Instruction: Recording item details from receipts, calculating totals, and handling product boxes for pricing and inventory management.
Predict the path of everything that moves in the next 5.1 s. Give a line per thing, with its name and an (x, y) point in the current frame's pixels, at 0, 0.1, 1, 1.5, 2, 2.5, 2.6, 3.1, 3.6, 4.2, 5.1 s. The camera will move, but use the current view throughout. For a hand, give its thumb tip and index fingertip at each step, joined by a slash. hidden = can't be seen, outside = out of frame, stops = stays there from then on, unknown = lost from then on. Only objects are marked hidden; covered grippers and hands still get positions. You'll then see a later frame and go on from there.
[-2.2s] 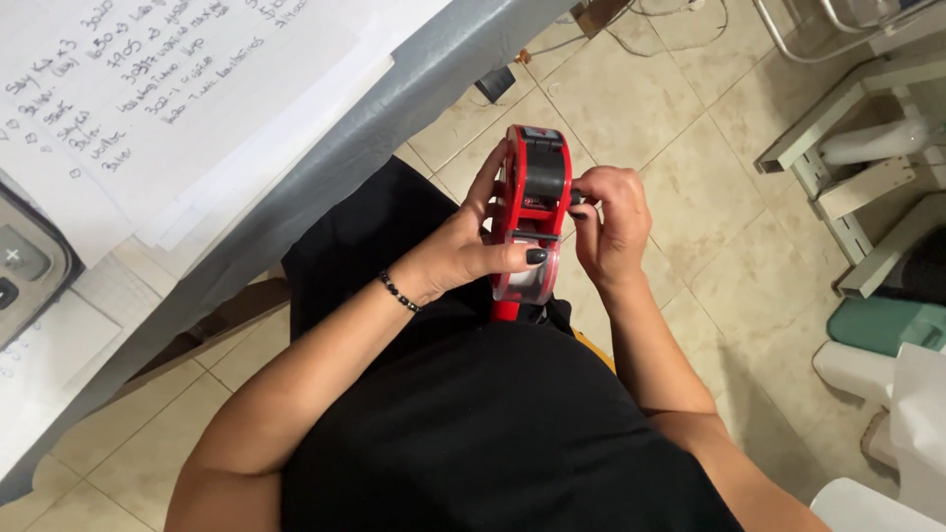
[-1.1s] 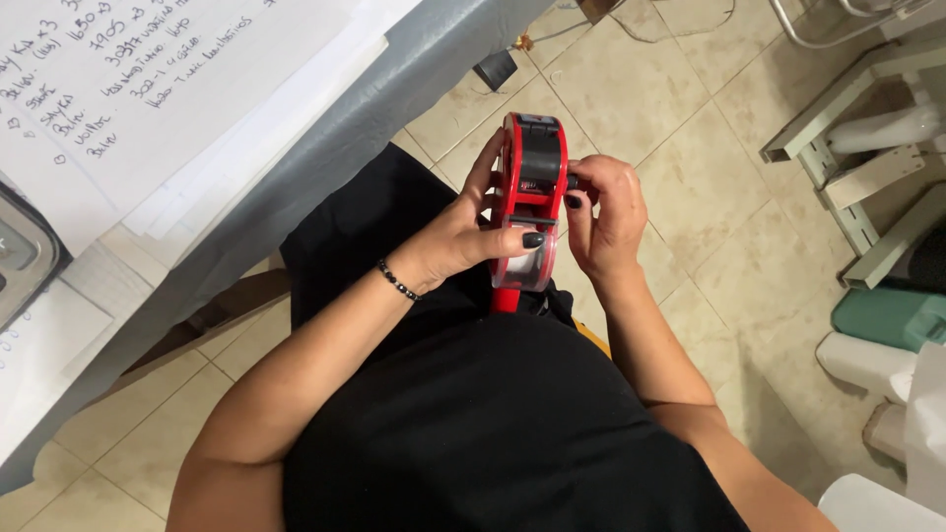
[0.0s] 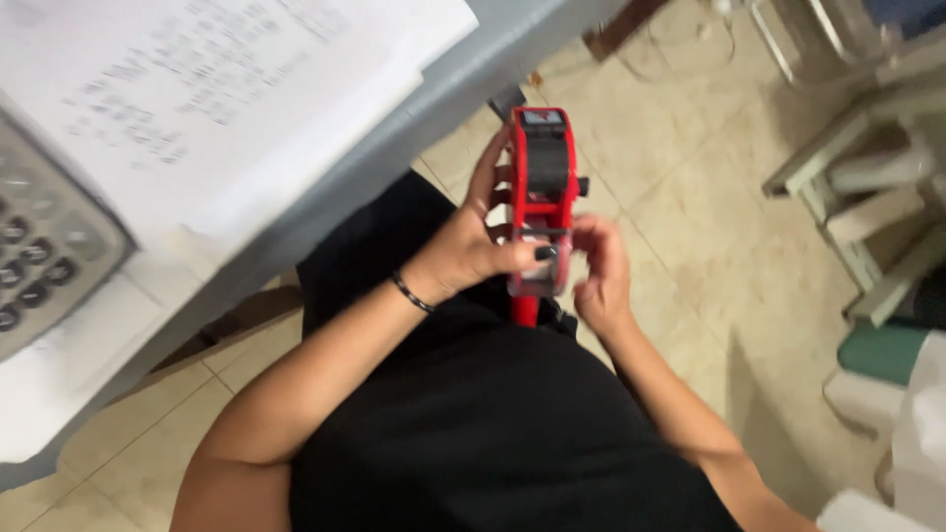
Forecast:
red price label gun: (542, 199) (549, 190) outside outside stops
small white price sticker: hidden hidden (437, 232) (356, 233) (415, 201) outside hidden hidden hidden hidden hidden
left hand: (554, 260)/(507, 126) (567, 269)/(506, 111) (307, 296)/(474, 196) (284, 347)/(390, 194) (381, 391)/(281, 214) outside outside outside outside outside outside
right hand: (588, 280)/(577, 219) (560, 319)/(576, 219) (672, 17)/outside (445, 208)/(425, 157) (418, 203)/(432, 188) outside outside outside outside outside outside

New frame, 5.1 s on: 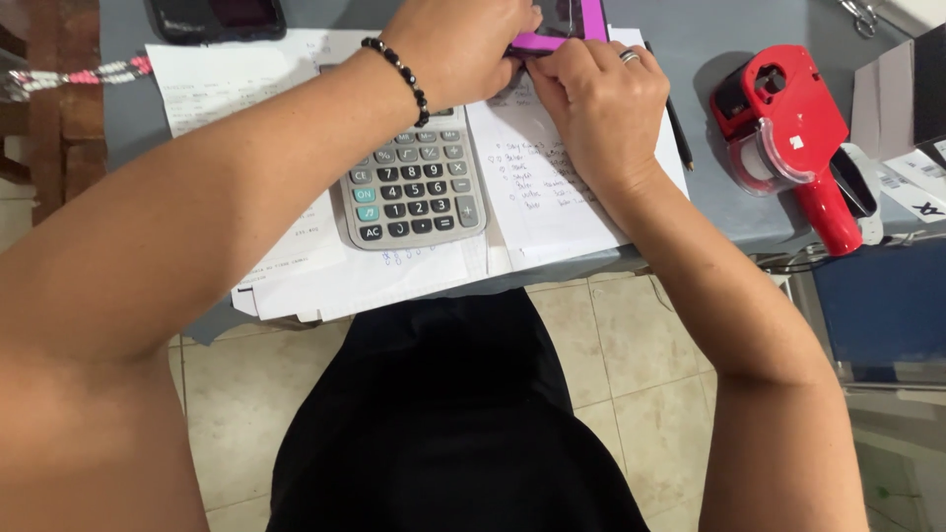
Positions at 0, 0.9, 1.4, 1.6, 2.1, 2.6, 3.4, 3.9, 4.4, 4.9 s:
purple product box with window: (565, 22) outside outside outside outside outside stops
left hand: (510, 56)/(505, 46) (536, 71)/outside (693, 93)/outside (712, 100)/outside (511, 308)/(549, 241) (537, 345)/(579, 261) (857, 320)/(943, 249) (519, 472)/(585, 330) (510, 239)/(532, 177) (537, 270)/(575, 159)
right hand: (539, 45)/(563, 76) (588, 78)/outside (819, 36)/outside (930, 12)/outside (737, 22)/outside (940, 61)/outside outside outside (926, 213)/(906, 201) (789, 387)/(744, 385)

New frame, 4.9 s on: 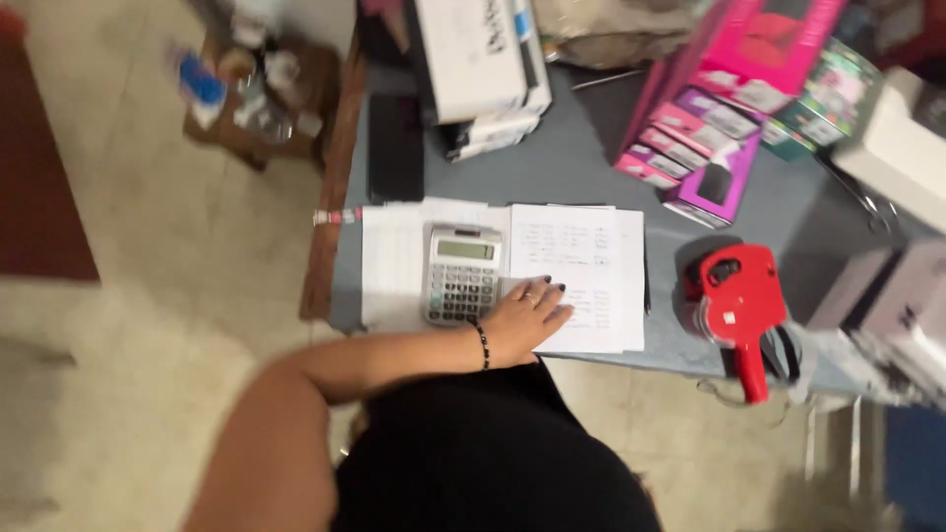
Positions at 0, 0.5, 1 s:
left hand: (532, 362)/(570, 306) (552, 365)/(578, 308) (882, 498)/(906, 479)
right hand: (699, 492)/(677, 480) outside outside

